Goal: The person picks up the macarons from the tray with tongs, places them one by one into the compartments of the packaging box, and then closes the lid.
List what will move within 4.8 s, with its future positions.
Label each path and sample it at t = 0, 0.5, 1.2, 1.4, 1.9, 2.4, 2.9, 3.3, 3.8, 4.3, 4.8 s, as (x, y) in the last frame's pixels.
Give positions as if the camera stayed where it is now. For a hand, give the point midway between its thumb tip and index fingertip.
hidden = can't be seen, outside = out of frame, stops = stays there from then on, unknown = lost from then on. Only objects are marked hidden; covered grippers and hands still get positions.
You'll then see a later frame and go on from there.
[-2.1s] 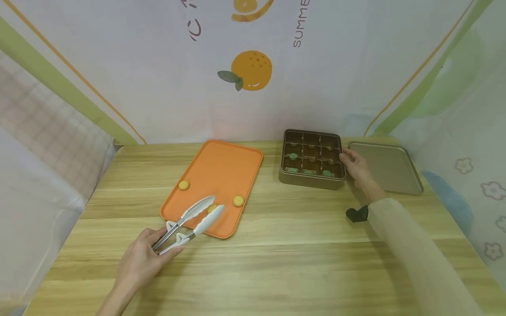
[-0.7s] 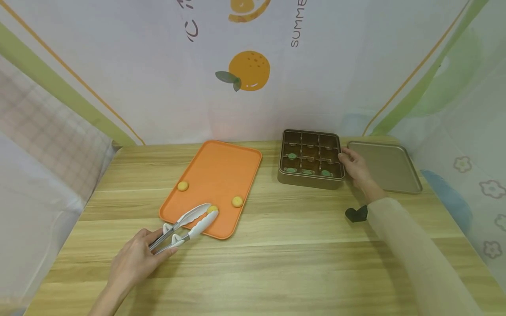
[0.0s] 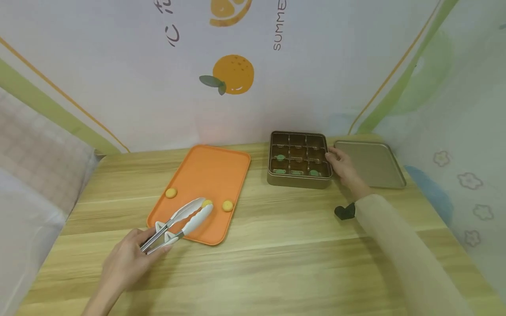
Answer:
white-tipped metal tongs: (174, 226) (213, 187) (269, 160) (277, 159) (278, 162) (275, 163) (263, 173) (230, 194) (192, 223) stops
yellow macaron: (207, 205) (244, 169) (296, 146) (300, 147) (298, 151) (297, 154) stops
left hand: (161, 238) (199, 197) (261, 166) (267, 165) (268, 166) (266, 168) (256, 183) (222, 204) (181, 231) stops

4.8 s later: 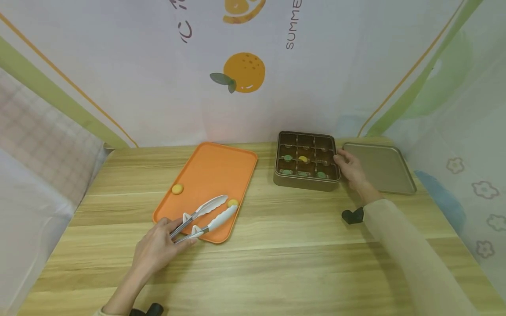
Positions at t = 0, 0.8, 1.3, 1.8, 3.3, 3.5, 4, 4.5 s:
white-tipped metal tongs: (198, 223) (201, 222) (201, 223) (200, 223) (199, 222) (201, 219) (227, 193) (261, 171)
yellow macaron: (233, 204) (233, 204) (229, 204) (228, 205) (219, 206) (221, 201) (248, 177) (278, 157)
left hand: (185, 231) (188, 229) (187, 230) (186, 230) (187, 230) (189, 226) (217, 201) (251, 177)

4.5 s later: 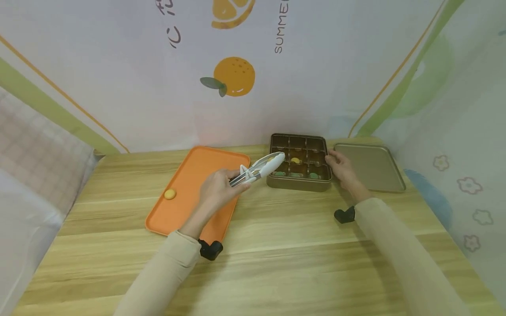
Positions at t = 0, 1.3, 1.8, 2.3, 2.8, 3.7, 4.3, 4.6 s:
white-tipped metal tongs: (253, 173) (298, 161) (301, 162) (297, 162) (285, 165) (225, 185) (181, 211) (156, 221)
yellow macaron: (270, 159) (309, 153) (311, 156) (313, 160) stops
left hand: (243, 180) (288, 170) (291, 171) (287, 172) (275, 175) (217, 195) (171, 219) (146, 230)

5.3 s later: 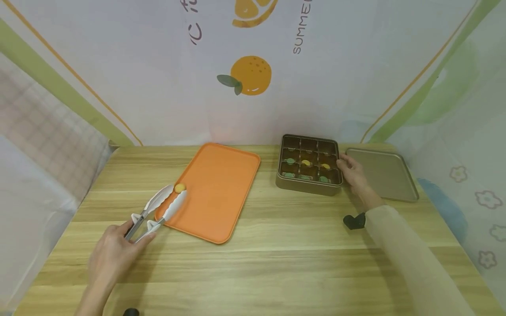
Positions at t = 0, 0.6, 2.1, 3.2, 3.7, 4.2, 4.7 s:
white-tipped metal tongs: (151, 219) (154, 218) (161, 212) stops
left hand: (139, 227) (144, 225) (151, 222) stops

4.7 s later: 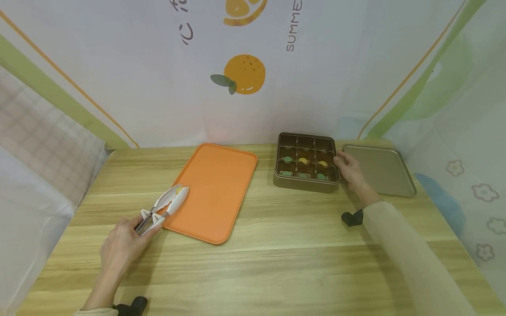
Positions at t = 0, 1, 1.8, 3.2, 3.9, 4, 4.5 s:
white-tipped metal tongs: (159, 213) (159, 212) (185, 191) (245, 160) (239, 183) stops
yellow macaron: (179, 190) hidden hidden (266, 174) stops
left hand: (146, 223) (147, 221) (174, 199) (238, 169) (230, 188) (232, 189) (234, 191)

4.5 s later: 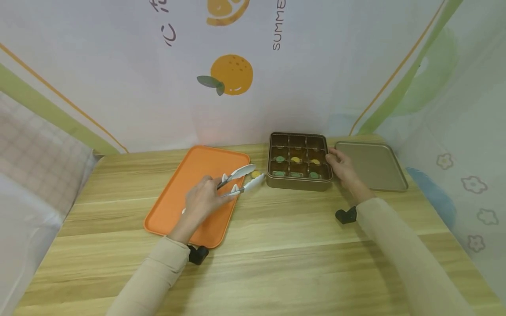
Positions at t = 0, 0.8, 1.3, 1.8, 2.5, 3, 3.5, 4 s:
white-tipped metal tongs: (233, 184) (236, 181) (238, 182) (238, 184) (236, 182) (234, 168) (253, 149) (267, 145)
left hand: (226, 193) (228, 192) (229, 192) (228, 195) (226, 194) (224, 181) (245, 160) (260, 156)

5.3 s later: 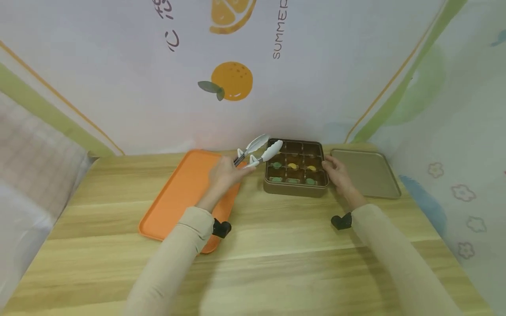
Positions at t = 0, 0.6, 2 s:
white-tipped metal tongs: (251, 156) (177, 176) hidden
left hand: (244, 168) (169, 189) unknown

